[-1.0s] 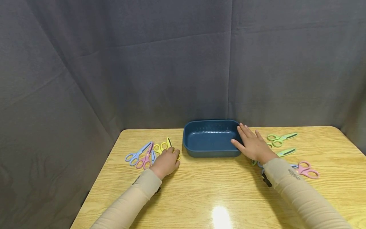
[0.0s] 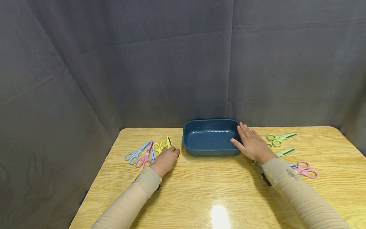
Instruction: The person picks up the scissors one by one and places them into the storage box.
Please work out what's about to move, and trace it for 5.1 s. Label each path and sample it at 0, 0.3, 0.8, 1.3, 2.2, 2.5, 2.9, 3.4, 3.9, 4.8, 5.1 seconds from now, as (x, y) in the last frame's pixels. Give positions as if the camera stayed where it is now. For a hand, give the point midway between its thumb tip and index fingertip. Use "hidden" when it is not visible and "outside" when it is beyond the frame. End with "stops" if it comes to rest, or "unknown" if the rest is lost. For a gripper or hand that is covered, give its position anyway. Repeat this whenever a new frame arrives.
yellow scissors: (170, 145) (170, 145) (171, 145) (171, 144) (172, 134) (175, 131) (179, 128) (186, 128) (192, 130) stops
left hand: (177, 152) (177, 151) (178, 153) (178, 154) (179, 144) (181, 141) (184, 139) (192, 139) (197, 141) stops

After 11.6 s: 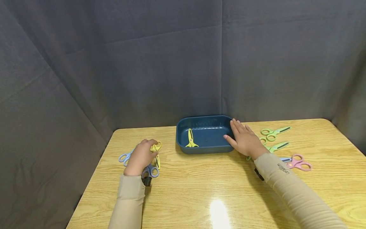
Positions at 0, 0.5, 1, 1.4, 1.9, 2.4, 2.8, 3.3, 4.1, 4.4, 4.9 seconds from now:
pink scissors: (141, 155) (141, 155) (141, 155) (142, 154) (142, 155) (142, 155) (141, 156) (142, 155) (143, 149) (144, 146) (148, 145)
left hand: (160, 146) (148, 151) (145, 158) (145, 162) (145, 163) (144, 164) (143, 164) (143, 163) (146, 153) (148, 152) (152, 152)

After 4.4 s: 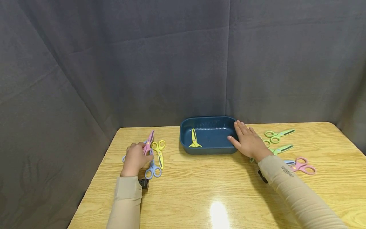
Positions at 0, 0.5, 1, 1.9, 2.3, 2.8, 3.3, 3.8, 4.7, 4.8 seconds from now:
pink scissors: (148, 145) (152, 144) (156, 142) (170, 134) (175, 132) (184, 130) (193, 130) (196, 131) (201, 136) (201, 136)
left hand: (152, 151) (155, 151) (160, 147) (173, 141) (179, 141) (188, 138) (196, 139) (199, 141) (204, 143) (204, 143)

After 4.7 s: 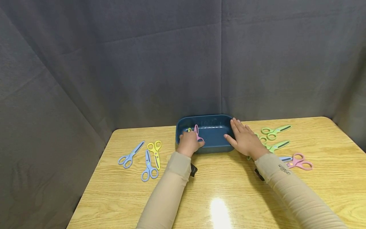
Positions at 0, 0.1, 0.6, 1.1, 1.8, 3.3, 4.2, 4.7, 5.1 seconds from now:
left hand: (200, 142) (201, 142) (202, 143) (201, 143) (200, 141) (197, 138) (198, 138) (198, 135) (194, 136)

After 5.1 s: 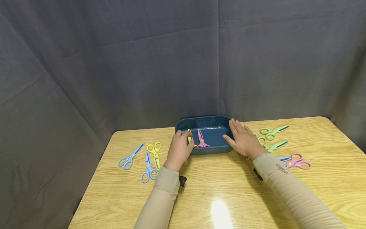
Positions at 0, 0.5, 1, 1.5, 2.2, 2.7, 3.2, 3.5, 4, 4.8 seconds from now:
light blue scissors: (132, 156) (132, 156) (132, 156) (132, 156) (132, 156) (132, 156) (132, 156) (126, 158) (124, 158) (128, 157)
left hand: (193, 137) (186, 139) (178, 138) (163, 140) (146, 146) (139, 150) (137, 154) (136, 157) (134, 158) (136, 160)

